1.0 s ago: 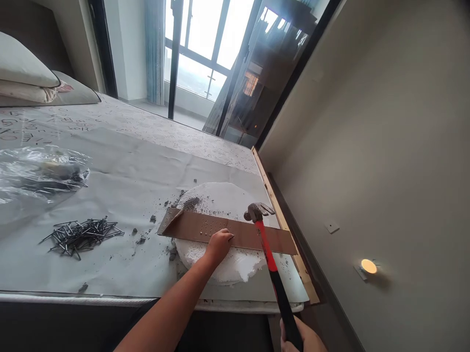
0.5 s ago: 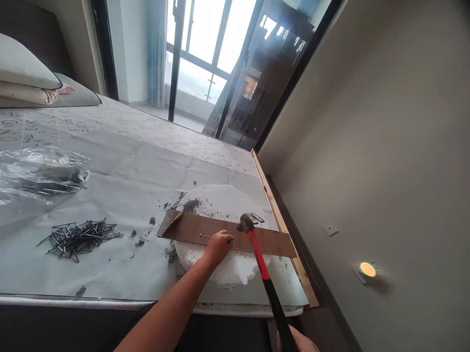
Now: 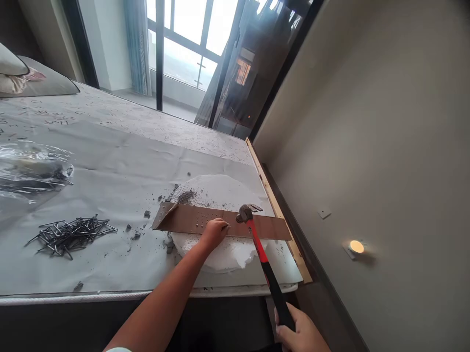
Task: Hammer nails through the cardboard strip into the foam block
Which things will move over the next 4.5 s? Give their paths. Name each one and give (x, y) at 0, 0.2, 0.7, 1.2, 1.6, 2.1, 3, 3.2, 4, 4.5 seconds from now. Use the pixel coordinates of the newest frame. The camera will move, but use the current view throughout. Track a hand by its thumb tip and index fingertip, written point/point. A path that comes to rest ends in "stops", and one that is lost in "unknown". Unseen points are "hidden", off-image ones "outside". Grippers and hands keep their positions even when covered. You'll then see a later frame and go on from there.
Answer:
claw hammer with red and black handle: hidden (275, 264) (266, 267) (272, 258) (270, 256) (266, 260) (253, 273) (246, 278) (244, 306) (170, 290)
left hand: (228, 227)/(229, 233) (231, 224)/(230, 233) (232, 226)/(230, 234) (231, 227)/(229, 236) (231, 227)/(230, 234) (224, 226)/(229, 217) (188, 229)/(194, 220) (179, 235)/(187, 225) (144, 246)/(154, 232) (153, 251)/(168, 240)

